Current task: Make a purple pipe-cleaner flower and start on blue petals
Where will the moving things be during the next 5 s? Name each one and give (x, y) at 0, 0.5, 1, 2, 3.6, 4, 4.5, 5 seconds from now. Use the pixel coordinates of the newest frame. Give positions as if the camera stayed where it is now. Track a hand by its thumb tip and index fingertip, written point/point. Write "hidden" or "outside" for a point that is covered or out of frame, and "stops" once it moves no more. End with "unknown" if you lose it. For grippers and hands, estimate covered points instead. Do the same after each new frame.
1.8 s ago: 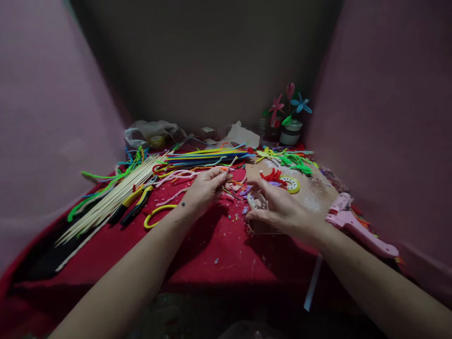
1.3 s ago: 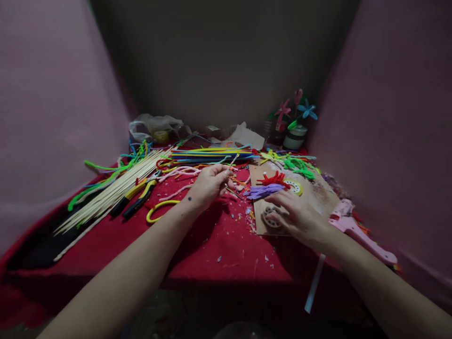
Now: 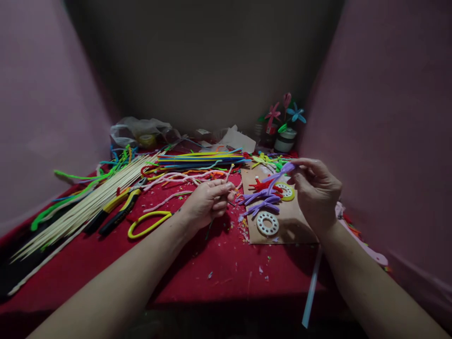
thin flower stem with yellow tip: (221, 198) (227, 202) (232, 208) (223, 192) (210, 181) (202, 179) (204, 178) (205, 184)
purple pipe-cleaner petal: (282, 172) (265, 190) (254, 193) (247, 176) (228, 158) (220, 155) (219, 157) (224, 160)
pink hot glue gun: (348, 228) (348, 228) (348, 228) (342, 224) (373, 177) (310, 139) (268, 184) (263, 194)
left hand: (235, 186)/(234, 190) (243, 191)/(245, 196) (252, 201)/(249, 208) (239, 185)/(232, 193) (226, 175)/(219, 178) (222, 173)/(215, 175) (220, 172)/(217, 175) (223, 175)/(218, 179)
right hand: (295, 171)/(291, 165) (272, 180)/(268, 177) (262, 186)/(264, 182) (352, 237)/(346, 218) (354, 198)/(349, 194) (294, 162)/(284, 161) (264, 197)/(254, 190) (259, 211)/(251, 189)

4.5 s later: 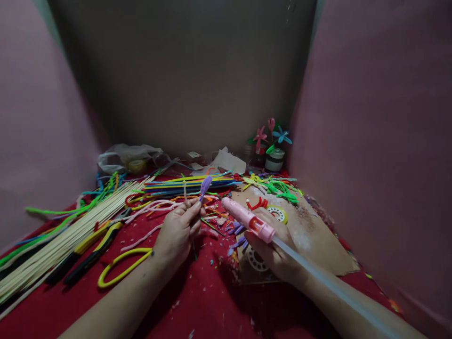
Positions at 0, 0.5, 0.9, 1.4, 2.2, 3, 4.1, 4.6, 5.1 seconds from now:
thin flower stem with yellow tip: (189, 211) (189, 218) (191, 221) (192, 221) (192, 222) (190, 222) (201, 227) (203, 224) (212, 217)
purple pipe-cleaner petal: (205, 186) (209, 190) (211, 193) (212, 194) (212, 195) (211, 196) (223, 201) (229, 207) (239, 201)
pink hot glue gun: (251, 221) (247, 234) (243, 236) (244, 232) (245, 232) hidden (315, 250) stops
left hand: (205, 203)/(203, 206) (207, 207)/(204, 211) (209, 210)/(206, 215) (209, 211)/(207, 215) (211, 212)/(207, 218) (209, 212)/(210, 216) (222, 224)/(218, 224) (225, 226)/(219, 227) (216, 217)/(225, 218)
right hand: (250, 232)/(240, 223) (245, 249)/(236, 224) (242, 247)/(230, 230) (245, 244)/(244, 246) (248, 240)/(242, 250) unknown

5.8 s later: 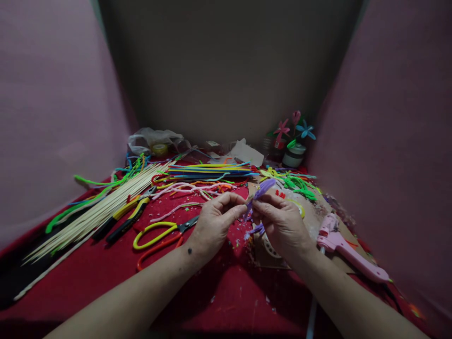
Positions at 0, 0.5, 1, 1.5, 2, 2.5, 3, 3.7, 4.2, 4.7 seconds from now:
thin flower stem with yellow tip: (244, 205) (245, 206) (246, 206) (246, 208) (227, 208) (229, 214) (242, 222) (230, 210) (235, 212) (223, 194)
purple pipe-cleaner petal: (263, 189) (262, 190) (262, 191) (260, 188) (235, 168) (235, 173) (256, 185) (245, 173) (250, 177) (233, 164)
purple pipe-cleaner petal: hidden hidden hidden hidden (269, 213) (267, 212) (260, 214) (254, 187) (261, 192) (242, 175)
pink hot glue gun: (336, 241) (336, 241) (336, 241) (336, 241) (336, 241) (336, 241) (336, 241) (336, 241) (343, 254) (323, 199)
left hand: (247, 207)/(249, 210) (249, 210)/(248, 212) (252, 209)/(252, 212) (251, 206)/(250, 213) (234, 192)/(233, 193) (233, 192)/(234, 193) (251, 205)/(254, 207) (242, 193)/(242, 199) (245, 196)/(244, 202) (231, 185)/(231, 190)
right hand: (253, 203)/(253, 200) (251, 206)/(252, 201) (251, 208)/(253, 204) (251, 206)/(251, 199) (282, 186)/(284, 193) (281, 223)/(282, 225) (273, 207)/(269, 212) (323, 204)/(316, 201) (357, 271)/(350, 247) (318, 214)/(293, 186)

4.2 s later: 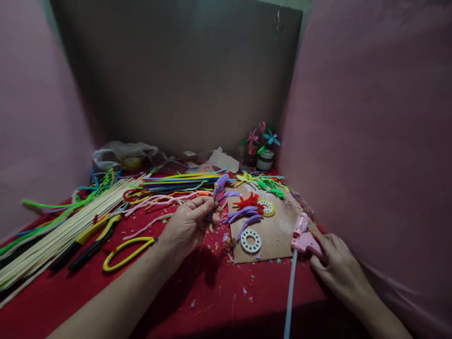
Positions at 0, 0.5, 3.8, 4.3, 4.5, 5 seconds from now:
thin flower stem with yellow tip: (209, 217) (196, 201) stops
purple pipe-cleaner petal: (221, 184) (204, 173) (205, 176) stops
purple pipe-cleaner petal: (230, 195) (211, 182) (206, 186) stops
pink hot glue gun: (306, 240) (270, 196) hidden hidden hidden (247, 198)
left hand: (217, 201)/(217, 206) (203, 192)/(204, 197) (202, 192)/(206, 199) (202, 192)/(206, 198) stops
right hand: (316, 252)/(310, 233) (269, 207)/(256, 187) unknown

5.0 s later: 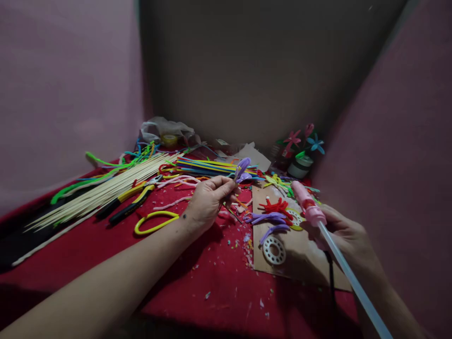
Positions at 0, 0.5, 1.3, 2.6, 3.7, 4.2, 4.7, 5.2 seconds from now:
thin flower stem with yellow tip: (230, 189) (234, 189) (238, 195) (247, 197) (248, 202) (249, 206) (249, 214) (254, 215)
purple pipe-cleaner petal: (242, 168) (246, 169) (251, 170) (265, 181) (266, 187) (264, 187) (263, 193) (261, 194)
purple pipe-cleaner petal: (245, 177) (250, 178) (258, 182) (277, 199) (273, 200) (273, 201) (274, 205) (276, 205)
pink hot glue gun: (309, 207) (327, 236) (338, 232) stops
left hand: (238, 183)/(237, 189) (243, 186)/(239, 190) (247, 189)/(244, 195) (251, 200)/(253, 202) (252, 204)/(251, 209) (254, 206)/(252, 212) (257, 217)/(246, 218) (263, 219)/(253, 217)
right hand: (306, 221)/(300, 213) (329, 244)/(326, 234) (315, 232)/(306, 228) (262, 204)/(255, 203) (256, 206)/(251, 202) (254, 207)/(254, 208) (255, 214)/(257, 208) (261, 216)/(259, 217)

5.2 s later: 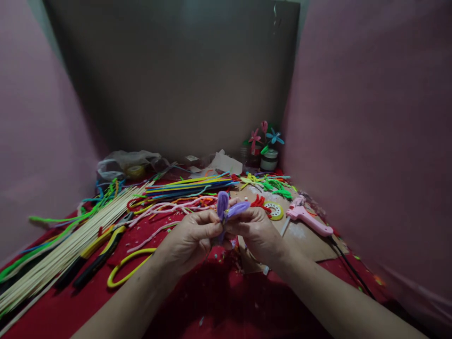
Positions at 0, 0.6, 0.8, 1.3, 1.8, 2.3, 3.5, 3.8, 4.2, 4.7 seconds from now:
thin flower stem with yellow tip: (220, 226) (221, 225) (220, 223) (221, 223) (211, 216) (213, 216) (223, 228) (215, 229) (213, 225) (213, 224)
purple pipe-cleaner petal: (222, 203) (221, 203) (220, 198) (233, 208) (210, 187) (212, 187) (227, 197) (218, 191) stops
purple pipe-cleaner petal: (237, 209) (240, 207) (238, 203) (242, 200) (226, 191) (226, 192) (241, 205) (233, 198) (231, 197) (229, 196)
purple pipe-cleaner petal: hidden hidden hidden hidden (250, 217) (248, 217) (237, 223) (237, 209) stops
left hand: (228, 227)/(221, 228) (225, 226)/(222, 230) (222, 222)/(219, 229) (224, 226)/(223, 231) (218, 213)/(211, 219) (218, 211)/(213, 216) (228, 222)/(225, 228) (223, 216)/(221, 219) (222, 214)/(220, 218) (219, 212)/(218, 216)
right hand: (224, 225)/(225, 226) (224, 226)/(218, 226) (224, 228)/(219, 218) (241, 206)/(236, 211) (262, 191)/(254, 191) (261, 221)/(253, 221) (242, 223)/(236, 225) (280, 216)/(274, 207) (313, 222)/(310, 214) (315, 224)/(307, 214)

